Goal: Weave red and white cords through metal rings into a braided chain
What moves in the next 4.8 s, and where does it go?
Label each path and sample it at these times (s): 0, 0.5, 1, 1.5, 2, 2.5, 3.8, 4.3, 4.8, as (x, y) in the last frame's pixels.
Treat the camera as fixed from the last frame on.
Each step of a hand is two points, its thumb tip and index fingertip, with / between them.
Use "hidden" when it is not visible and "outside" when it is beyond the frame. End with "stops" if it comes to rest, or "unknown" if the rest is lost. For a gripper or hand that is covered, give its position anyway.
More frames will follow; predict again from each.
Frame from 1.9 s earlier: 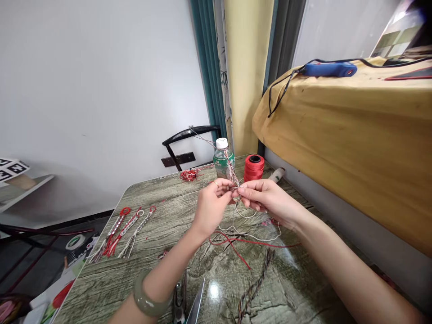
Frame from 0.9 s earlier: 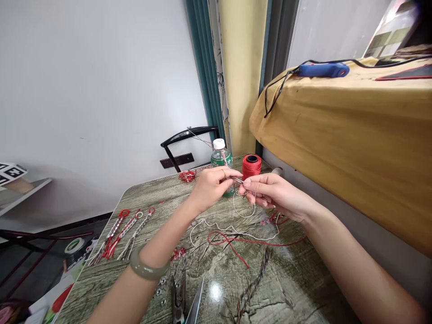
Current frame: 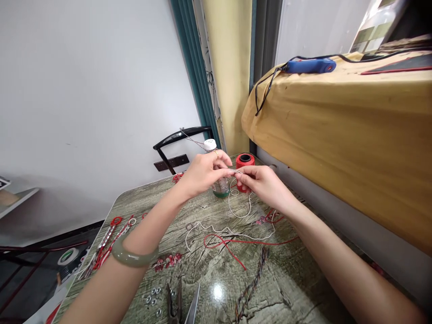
red and white braided cord chain: (234, 173) (232, 173) (229, 167) (226, 162) (228, 149) (223, 149) (222, 160) (222, 165) (220, 177)
left hand: (233, 171)/(234, 169) (234, 168)/(234, 169) (223, 163)/(229, 163) (224, 162)/(224, 161) (224, 161)/(224, 160) (221, 159)/(220, 159) (222, 163)/(224, 162) (223, 164)/(223, 163) (214, 176)/(216, 178)
right hand: (235, 176)/(235, 185) (232, 182)/(236, 195) (237, 168)/(237, 175) (233, 159)/(231, 167) (237, 148)/(238, 151) (225, 161)/(221, 163) (228, 162)/(226, 163) (223, 173)/(221, 168) (224, 187)/(222, 191)

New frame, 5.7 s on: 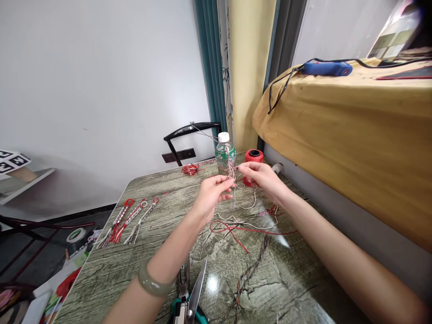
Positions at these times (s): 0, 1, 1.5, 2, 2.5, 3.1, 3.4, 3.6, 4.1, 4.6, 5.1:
dark multicolored cord bundle: (252, 268) (279, 305) (269, 250) (257, 262) (254, 262) (245, 216) (240, 212) (238, 209) (238, 208) stops
left hand: (236, 179)/(236, 181) (230, 185)/(231, 182) (228, 188)/(231, 182) (227, 195)/(230, 182) (220, 188)/(224, 181) (224, 180)/(221, 178) (231, 179)/(227, 173) (232, 180)/(230, 176) (230, 179)/(230, 178) (232, 180)/(231, 180) (233, 182)/(231, 177)
right hand: (239, 170)/(238, 176) (274, 258)/(275, 258) outside/(254, 318) (237, 209)/(239, 212) (240, 218)/(239, 218) (234, 187)/(236, 187) (233, 177)/(231, 172) (236, 174)/(231, 168) (238, 175)/(231, 171) (235, 181)/(234, 183) (241, 190)/(239, 190)

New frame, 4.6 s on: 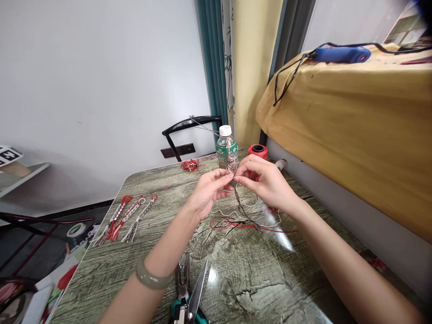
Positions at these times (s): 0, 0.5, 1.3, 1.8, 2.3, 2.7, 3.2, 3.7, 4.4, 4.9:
red and white braided cord chain: (232, 165) (233, 163) (224, 159) (223, 162) (230, 163) (230, 160) (229, 156) stops
dark multicolored cord bundle: (240, 206) (242, 204) (228, 198) (229, 200) (235, 203) (232, 203) (233, 203) stops
long white cord: (256, 222) (256, 222) (237, 215) (258, 188) (237, 175) (212, 188) (231, 177) stops
left hand: (235, 177)/(233, 176) (236, 179)/(233, 173) (225, 166)/(224, 162) (224, 169)/(224, 164) (231, 173)/(230, 168) (231, 170)/(229, 165) (227, 170)/(230, 164) (223, 165)/(228, 162) (231, 166)/(232, 161) (230, 165)/(233, 160)
right hand: (238, 178)/(237, 181) (245, 187)/(242, 188) (240, 217)/(239, 212) (264, 186)/(266, 189) (235, 166)/(238, 173) (209, 172)/(212, 174) (231, 172)/(230, 174) (234, 169)/(231, 168) (247, 169)/(242, 165) (254, 173)/(248, 167)

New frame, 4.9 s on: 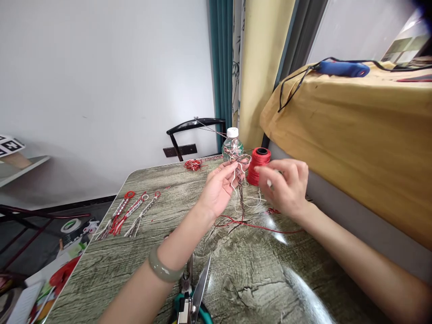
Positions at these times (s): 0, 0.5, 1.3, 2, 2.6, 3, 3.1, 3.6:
dark multicolored cord bundle: (242, 199) (244, 202) (258, 183) (242, 196) (241, 197) (240, 199) stops
long white cord: (238, 174) (237, 175) (241, 189) (234, 185) (233, 187) (231, 191) stops
left hand: (238, 165)/(241, 160) (241, 167)/(243, 163) (238, 168)/(240, 164) (239, 171)/(239, 166) (241, 174)/(239, 171) stops
right hand: (260, 173)/(255, 168) (244, 186)/(243, 180) (273, 195)/(266, 197) (250, 170)/(255, 168) (248, 168)/(250, 170) (263, 152)/(264, 166) (270, 154)/(275, 152) (242, 190)/(235, 181)

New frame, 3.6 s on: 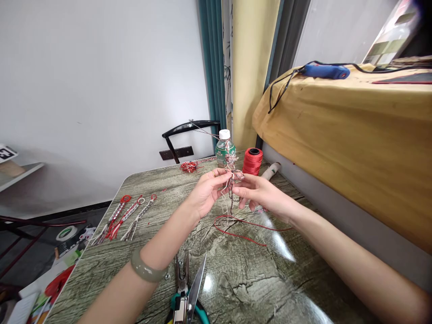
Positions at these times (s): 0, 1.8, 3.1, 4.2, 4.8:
dark multicolored cord bundle: (231, 200) (233, 197) (241, 197) (233, 200) (233, 198)
long white cord: (225, 193) (249, 201) hidden (250, 198) (248, 202)
long red cord: (250, 223) (250, 223) (208, 161) (248, 173) (236, 187)
right hand: (233, 189)/(228, 181) (260, 294)/(264, 304) (223, 157)/(207, 157) (246, 170)/(237, 163) (237, 167)/(236, 166)

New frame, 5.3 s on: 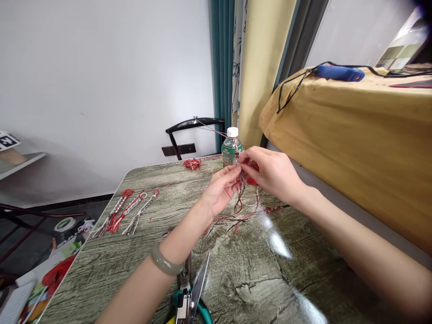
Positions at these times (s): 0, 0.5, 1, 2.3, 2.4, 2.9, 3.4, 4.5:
dark multicolored cord bundle: (240, 197) (239, 197) (239, 197) (241, 197) (241, 197) (242, 194) (247, 193) (252, 187)
long red cord: (242, 189) (257, 171) (241, 189) (238, 205) (238, 206) (239, 204) (234, 206) (235, 206)
left hand: (239, 168)/(239, 165) (241, 170)/(243, 165) (244, 173)/(244, 170) (243, 176)/(243, 175) stops
right hand: (244, 165)/(242, 164) (250, 162)/(250, 174) (245, 160)/(246, 164) (266, 281)/(266, 277) outside/(268, 311) (257, 234)/(255, 236) (249, 188)/(248, 182) (259, 186)/(258, 193)

